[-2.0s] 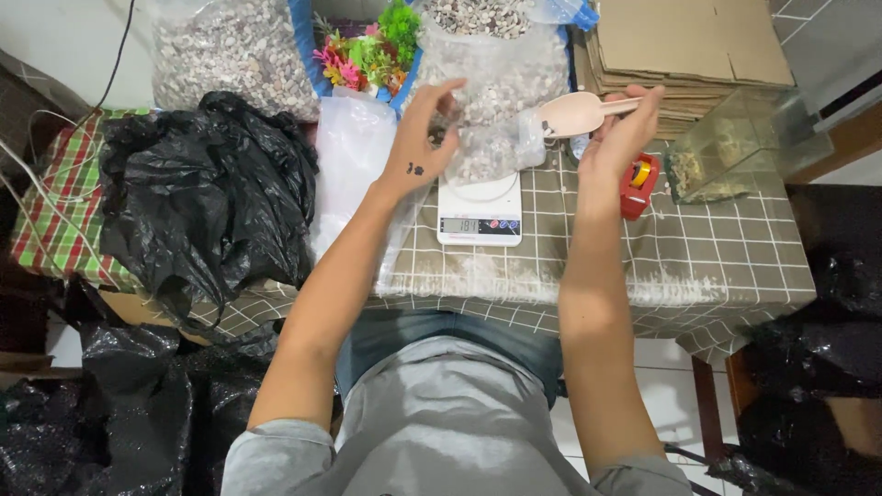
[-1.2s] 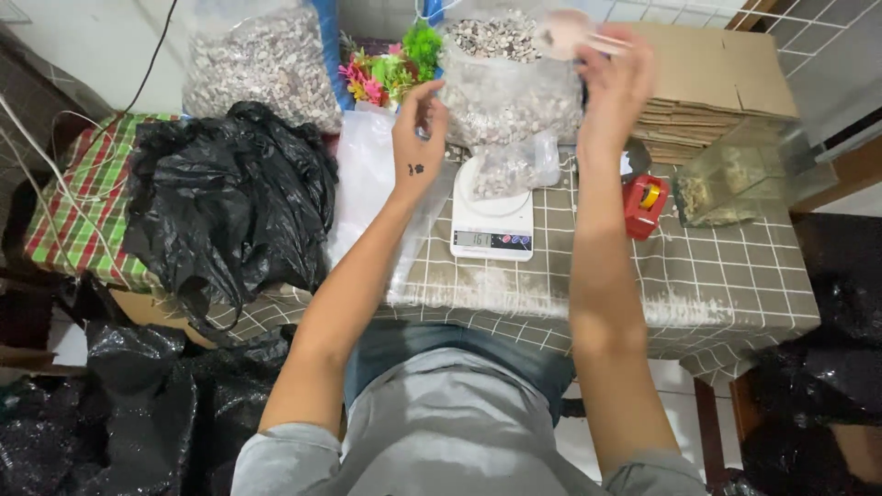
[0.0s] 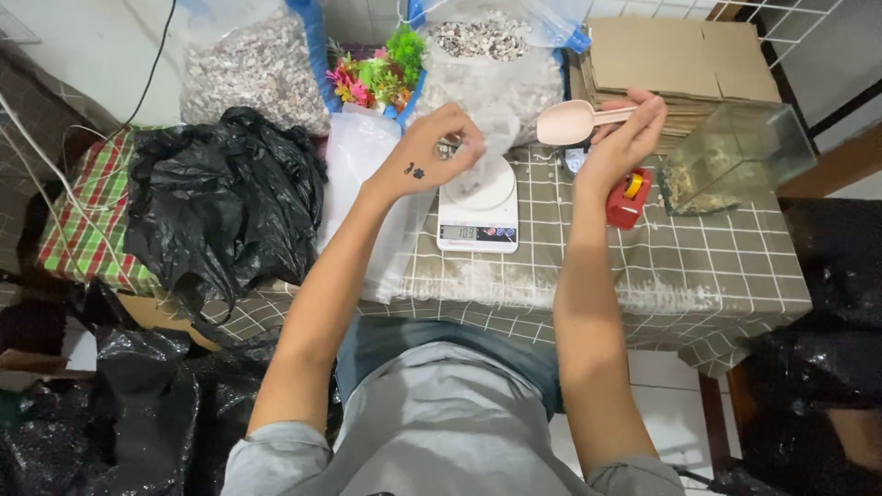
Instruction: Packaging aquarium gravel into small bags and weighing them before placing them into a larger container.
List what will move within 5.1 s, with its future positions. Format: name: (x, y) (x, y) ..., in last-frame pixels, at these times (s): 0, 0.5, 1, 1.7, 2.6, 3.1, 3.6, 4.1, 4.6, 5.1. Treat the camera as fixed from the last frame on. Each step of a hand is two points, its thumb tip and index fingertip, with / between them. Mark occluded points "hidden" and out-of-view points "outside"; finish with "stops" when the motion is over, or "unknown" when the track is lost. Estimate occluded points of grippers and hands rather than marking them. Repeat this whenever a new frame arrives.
pale pink plastic scoop: (582, 121) (579, 123) (590, 97) (528, 127) (527, 132) (541, 130) (574, 133) (587, 130) (588, 83) (575, 73)
left hand: (479, 150)/(479, 148) (425, 161)/(411, 154) (440, 145)/(428, 126) (477, 118)/(488, 108) (470, 167)/(475, 151) (466, 145)/(481, 139) (382, 81)/(395, 66) (356, 88)/(373, 73) (362, 104)/(387, 98) (386, 102)/(403, 113)
right hand: (658, 106)/(631, 96) (659, 107)/(628, 99) (658, 104)/(637, 93) (577, 96)/(559, 102) (561, 101)/(557, 76) (583, 99)/(578, 78) (636, 110)/(640, 88) (654, 112)/(655, 93) (654, 68)/(646, 63) (594, 80)/(590, 69)

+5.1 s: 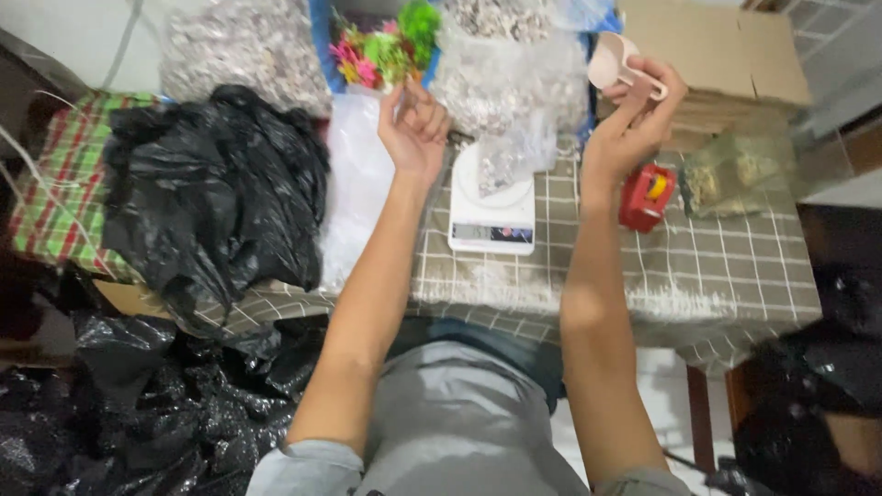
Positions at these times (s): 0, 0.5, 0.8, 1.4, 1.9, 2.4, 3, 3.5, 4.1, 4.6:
pale pink plastic scoop: (620, 69) (608, 114) (582, 127) (554, 138) (560, 131) (598, 127) (608, 116) (603, 93) (596, 67) (558, 133)
left hand: (400, 86)/(419, 99) (446, 96)/(449, 114) (489, 126)/(492, 136) (490, 158)/(491, 150) (476, 138)/(478, 138) (403, 94)/(408, 102) (361, 82)/(397, 102) (354, 86)/(409, 104) (450, 89)/(452, 112) (482, 157)/(492, 132)
right hand: (642, 78)/(637, 65) (685, 111)/(663, 94) (659, 97)/(637, 86) (614, 100)/(580, 100) (629, 106)/(598, 102) (683, 116)/(649, 100) (702, 117)/(665, 98) (687, 103)/(655, 88) (651, 66)/(647, 51) (629, 95)/(608, 88)

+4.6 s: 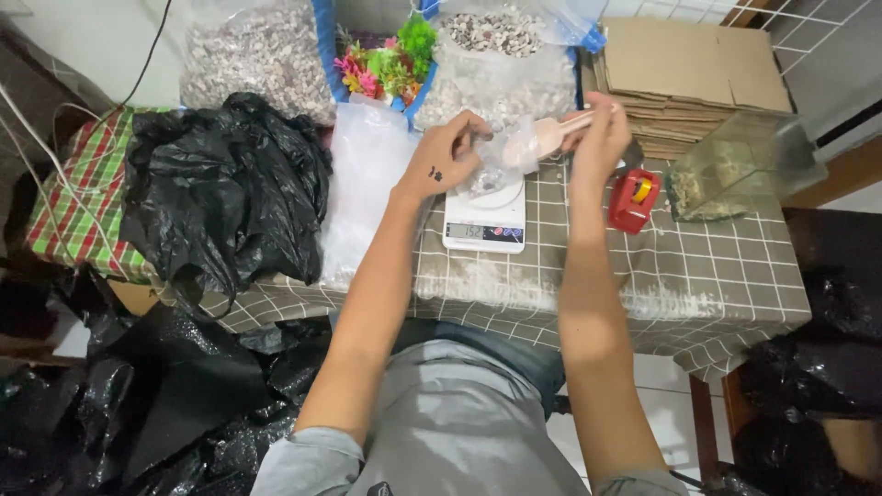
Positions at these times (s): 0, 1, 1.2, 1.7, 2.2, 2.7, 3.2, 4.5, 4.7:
pale pink plastic scoop: (546, 136) (533, 140) (545, 137) (530, 137) (591, 134) (595, 136) (567, 138) (604, 98) (601, 120)
left hand: (473, 158)/(482, 135) (482, 158)/(504, 135) (469, 141)/(490, 115) (480, 151)/(499, 118) (452, 115)/(439, 70) (428, 110)/(370, 80) (442, 114)/(395, 74) (461, 77)/(476, 68) (513, 152)/(519, 107)
right hand: (610, 99)/(591, 95) (588, 112)/(571, 104) (604, 108)/(589, 102) (582, 105)/(569, 98) (659, 119)/(643, 108) (663, 123)/(650, 118) (631, 113)/(609, 108) (683, 95)/(668, 83) (676, 116)/(660, 105)

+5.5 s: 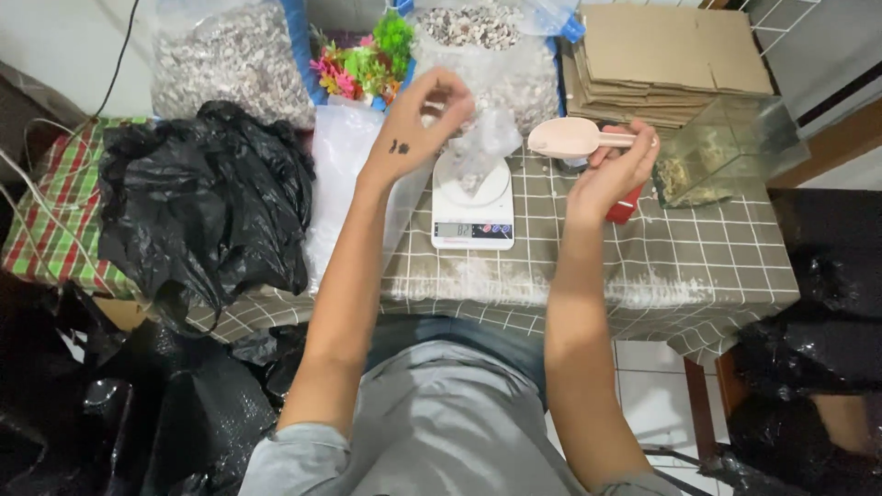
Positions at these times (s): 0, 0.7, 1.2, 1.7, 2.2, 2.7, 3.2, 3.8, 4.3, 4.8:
pale pink plastic scoop: (580, 138) (579, 135) (576, 78) (505, 1) outside outside outside outside outside outside
left hand: (468, 104)/(468, 109) (415, 152)/(406, 141) (468, 41)/(467, 55) outside outside outside outside outside outside outside
right hand: (646, 131)/(635, 128) (651, 130)/(636, 126) (648, 85)/(622, 83) outside outside outside outside outside outside (517, 67)/(513, 14)

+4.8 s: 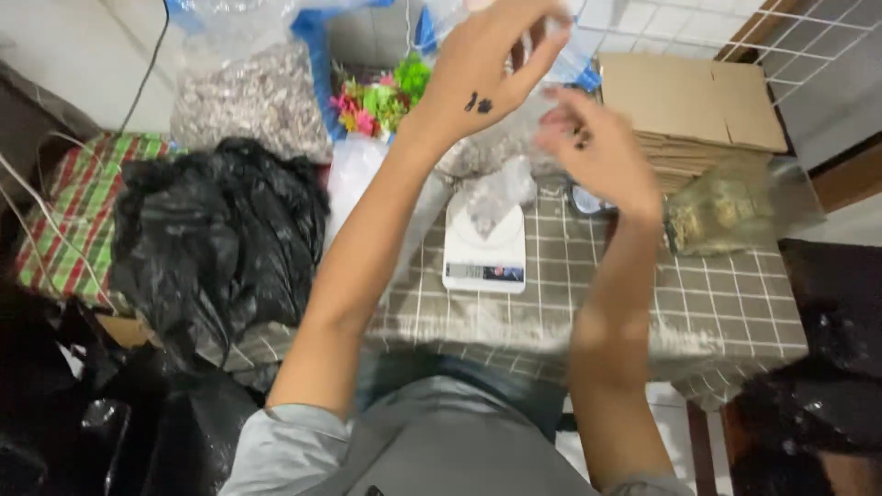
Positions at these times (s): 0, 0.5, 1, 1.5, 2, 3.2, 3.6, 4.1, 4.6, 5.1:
small clear plastic bag of gravel: (498, 194) (531, 140) (491, 153) (505, 161) (504, 180) (508, 197) (503, 170) (503, 175) (507, 173) (493, 162)
left hand: (559, 38)/(562, 35) (537, 183)/(536, 138) (484, 154)/(485, 149) (484, 169)/(483, 174) (485, 170)/(485, 184) (488, 174)/(481, 197) (465, 155)/(463, 187) (470, 157)/(470, 187) (468, 164)/(468, 189) (454, 157)/(464, 168)
right hand: (542, 134)/(542, 88) (535, 115)/(539, 108) (518, 153)/(517, 137) (520, 156)/(516, 155) (528, 154)/(530, 152) (551, 148)/(556, 136) (578, 137)/(575, 129) (547, 144)/(546, 143) (611, 135)/(609, 130) (503, 164)/(498, 165)

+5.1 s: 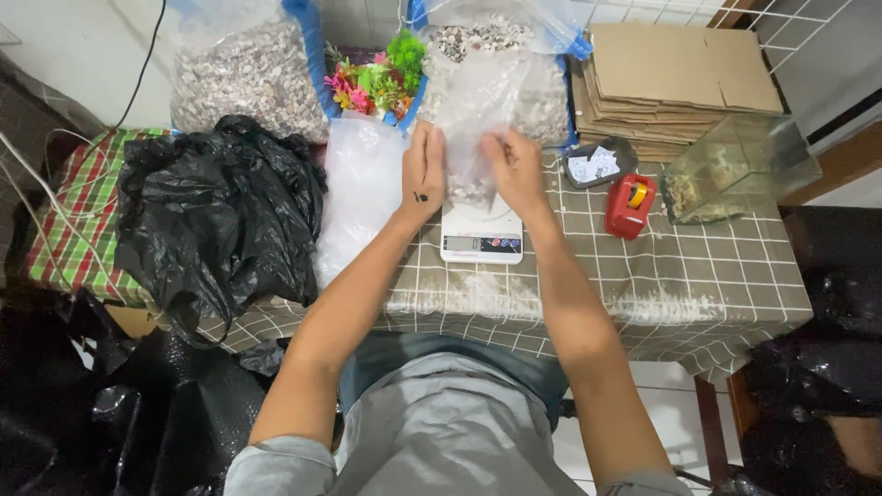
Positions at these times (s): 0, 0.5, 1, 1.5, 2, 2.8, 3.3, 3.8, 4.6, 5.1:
small clear plastic bag of gravel: (475, 138) (486, 155) (494, 152) (496, 179) (491, 181) (505, 141) (505, 140) (505, 136) (524, 112) (488, 109)
left hand: (433, 134)/(444, 145) (472, 155)/(481, 180) (418, 110)/(428, 104) (449, 134)/(451, 127) (450, 131)/(456, 122) (466, 142)/(459, 114) (445, 122)/(451, 139) (447, 126)/(447, 144) (503, 197)/(497, 145) (459, 142)/(465, 158)
right hand: (484, 138)/(480, 140) (496, 126)/(496, 134) (511, 131)/(512, 141) (499, 157)/(505, 155) (495, 169)/(502, 161) (526, 122)/(534, 135) (531, 122)/(532, 131) (532, 124)/(532, 131) (560, 115)/(555, 129) (516, 122)/(514, 124)

